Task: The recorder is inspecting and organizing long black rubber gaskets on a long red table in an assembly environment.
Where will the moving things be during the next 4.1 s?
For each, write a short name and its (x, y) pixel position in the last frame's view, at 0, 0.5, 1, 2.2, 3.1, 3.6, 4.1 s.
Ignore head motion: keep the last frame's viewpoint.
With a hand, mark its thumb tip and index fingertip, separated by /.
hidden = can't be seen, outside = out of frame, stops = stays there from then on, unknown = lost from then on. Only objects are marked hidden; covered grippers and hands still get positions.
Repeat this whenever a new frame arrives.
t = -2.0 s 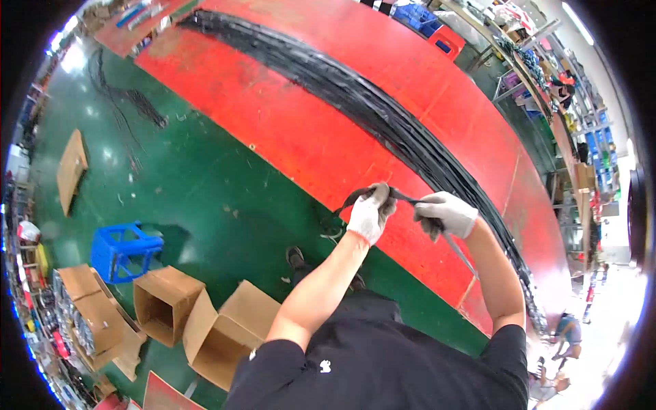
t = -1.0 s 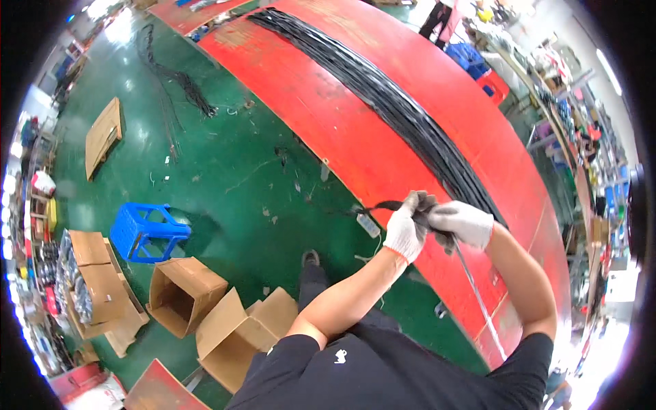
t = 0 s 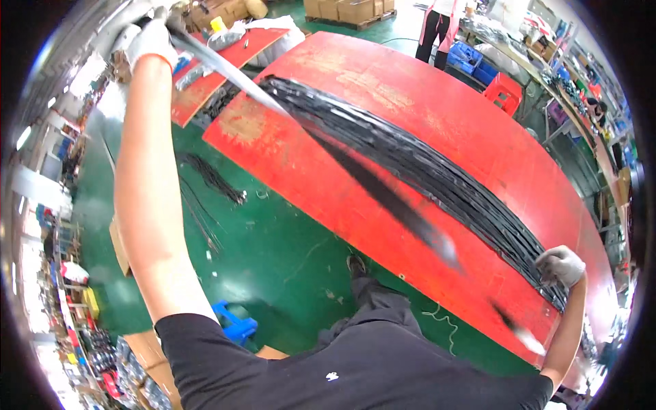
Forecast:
long black rubber gasket strip: (374, 187) (395, 184) (325, 152) (239, 123) (251, 131) (256, 138) (255, 135)
left hand: (162, 11)/(165, 16) (233, 71)/(241, 70) (206, 75)/(208, 78) (211, 109)/(215, 115) (233, 118)/(234, 119) (231, 126)/(232, 130) (228, 126)/(224, 128)
right hand: (545, 260)/(536, 265) (427, 202)/(424, 199) (339, 163)/(347, 173) (238, 124)/(239, 132) (269, 143)/(268, 149) (273, 145)/(272, 151) (277, 144)/(277, 150)

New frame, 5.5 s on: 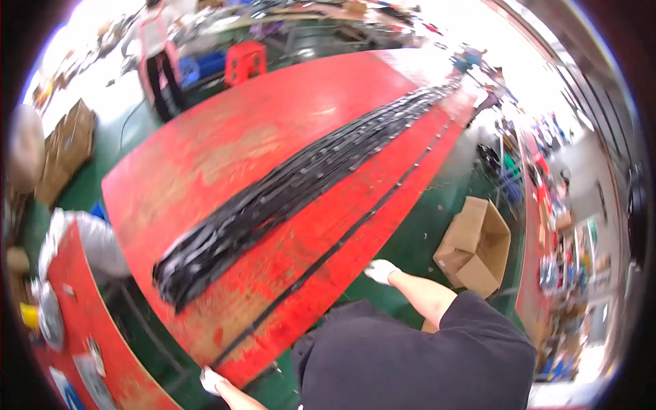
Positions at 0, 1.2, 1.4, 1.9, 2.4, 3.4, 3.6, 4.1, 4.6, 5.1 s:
long black rubber gasket strip: (348, 234) (346, 230) (354, 220) (341, 241) (314, 269) (337, 250) (349, 229) (371, 211) (369, 214) (373, 210)
left hand: (206, 367)/(208, 370) (203, 364)/(203, 369) (205, 360)/(205, 365) (206, 361)/(207, 365) (209, 366)/(208, 367) (205, 372)/(204, 373) (209, 373)/(209, 371) (217, 333)/(217, 331) (210, 328)/(210, 327) (202, 329)/(202, 329)
right hand: (366, 272)/(370, 271) (385, 312)/(387, 316) (376, 302)/(378, 304) (360, 282)/(361, 283) (378, 284)/(378, 285) (378, 292)/(377, 296) (378, 297)/(381, 301) (370, 289)/(371, 293) (363, 283)/(365, 288) (365, 288)/(366, 291)

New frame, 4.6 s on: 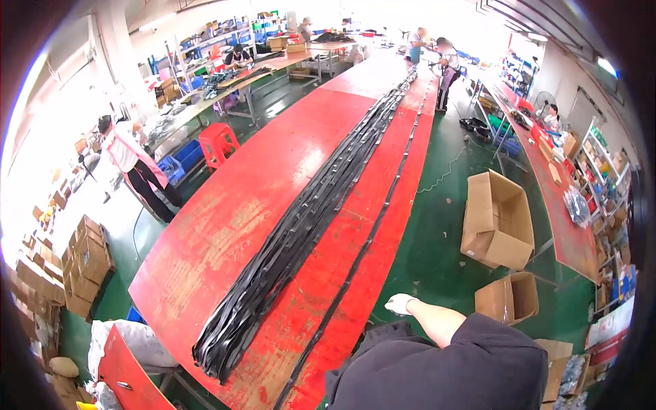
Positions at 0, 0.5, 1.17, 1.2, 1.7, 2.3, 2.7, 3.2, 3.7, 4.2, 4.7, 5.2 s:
long black rubber gasket strip: (369, 241) (371, 236) (339, 217) (334, 218) (283, 266) hidden hidden hidden hidden hidden hidden hidden
left hand: (257, 389)/(258, 388) (249, 392)/(250, 392) (166, 408)/(167, 406) (162, 408)/(162, 405) (183, 389)/(179, 384) (197, 391)/(194, 394) (279, 339)/(267, 341) (331, 257)/(317, 268) (401, 161)/(395, 156) (430, 125)/(426, 124) (429, 110)/(426, 109) (436, 86)/(434, 85)
right hand: (386, 307)/(390, 311) (389, 311)/(393, 313) (385, 305)/(389, 309) (385, 305)/(389, 308) (396, 305)/(398, 307) (403, 290)/(403, 291) (417, 287)/(418, 288) (459, 250)/(458, 255) (475, 214)/(473, 221) (475, 196)/(475, 199) (472, 125)/(471, 127) (475, 128)/(475, 130)

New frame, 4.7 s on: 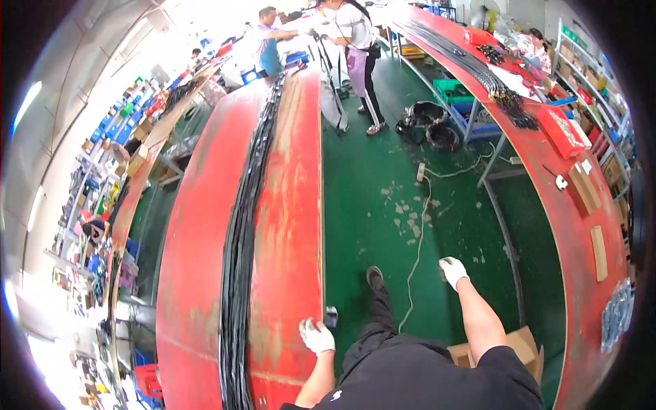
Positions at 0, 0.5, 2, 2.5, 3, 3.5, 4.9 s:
long black rubber gasket strip: hidden (321, 50) (321, 50) (322, 55) (310, 36) (300, 57) (297, 141)
left hand: (319, 323)/(311, 319) (318, 176)/(313, 174) (305, 34)/(302, 37) (316, 36)/(315, 40) (304, 40)/(306, 43) (295, 77)/(300, 79) (274, 262)/(282, 261)
right hand: (440, 262)/(438, 265) (449, 234)/(448, 239) (379, 95)/(380, 99) (417, 108)/(417, 111) (338, 40)/(335, 42) (299, 30)/(297, 33) (258, 184)/(257, 195)

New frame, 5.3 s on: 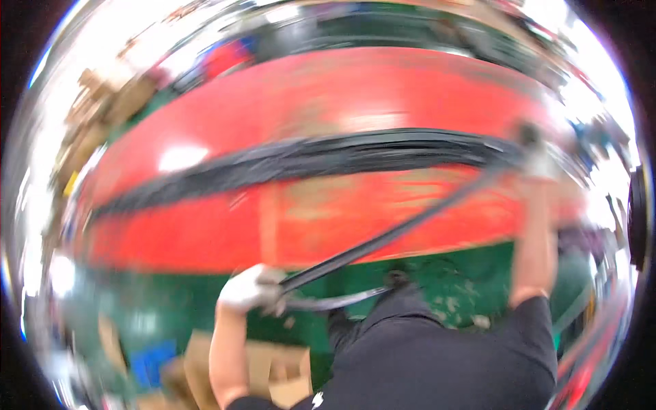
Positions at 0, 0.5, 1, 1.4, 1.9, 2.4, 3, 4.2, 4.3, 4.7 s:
long black rubber gasket strip: (410, 223) (198, 252) (145, 268) (114, 267) (104, 266) (99, 259) (92, 258) stops
left hand: (276, 299)/(274, 301) (156, 304)/(158, 309) (102, 292)/(105, 296) (92, 295)/(95, 298) (87, 284)/(90, 287) (84, 267)/(86, 266) (81, 262)/(85, 262) (88, 263)/(89, 263) stops
right hand: (533, 133)/(526, 126) (288, 131)/(275, 128) (210, 198)/(205, 199) (146, 209)/(144, 204) (120, 239)/(118, 237) (110, 246)/(111, 243) (98, 248)/(95, 246) (87, 260)/(90, 261) stops

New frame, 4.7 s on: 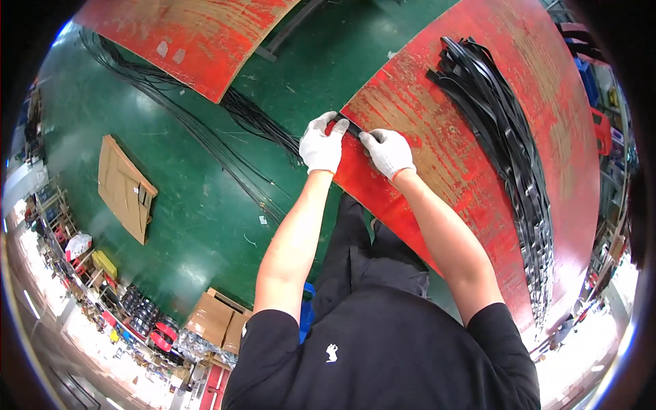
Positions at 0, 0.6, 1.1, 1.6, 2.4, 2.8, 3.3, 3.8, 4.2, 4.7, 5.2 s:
long black rubber gasket strip: (354, 128) (480, 273) (493, 295) (494, 290) (492, 295) (494, 293) (491, 287) (470, 254) (475, 258) (504, 270) (538, 254)
left hand: (344, 122)/(332, 115) (337, 108)/(328, 99) (398, 110)/(387, 106) (433, 122)/(423, 115) (429, 121)/(420, 114) (427, 118)/(418, 110) (412, 112)/(403, 105) (333, 92)/(322, 90) (393, 50)/(389, 49) (462, 13)/(457, 13) outside
right hand: (365, 135)/(369, 143) (467, 228)/(471, 221) (394, 310)/(390, 308) (432, 275)/(429, 272) (390, 289)/(384, 288) (417, 279)/(414, 275) (399, 280)/(394, 277) (401, 280)/(397, 278) (399, 277)/(395, 274) (409, 282)/(406, 279) (397, 283)/(394, 280)

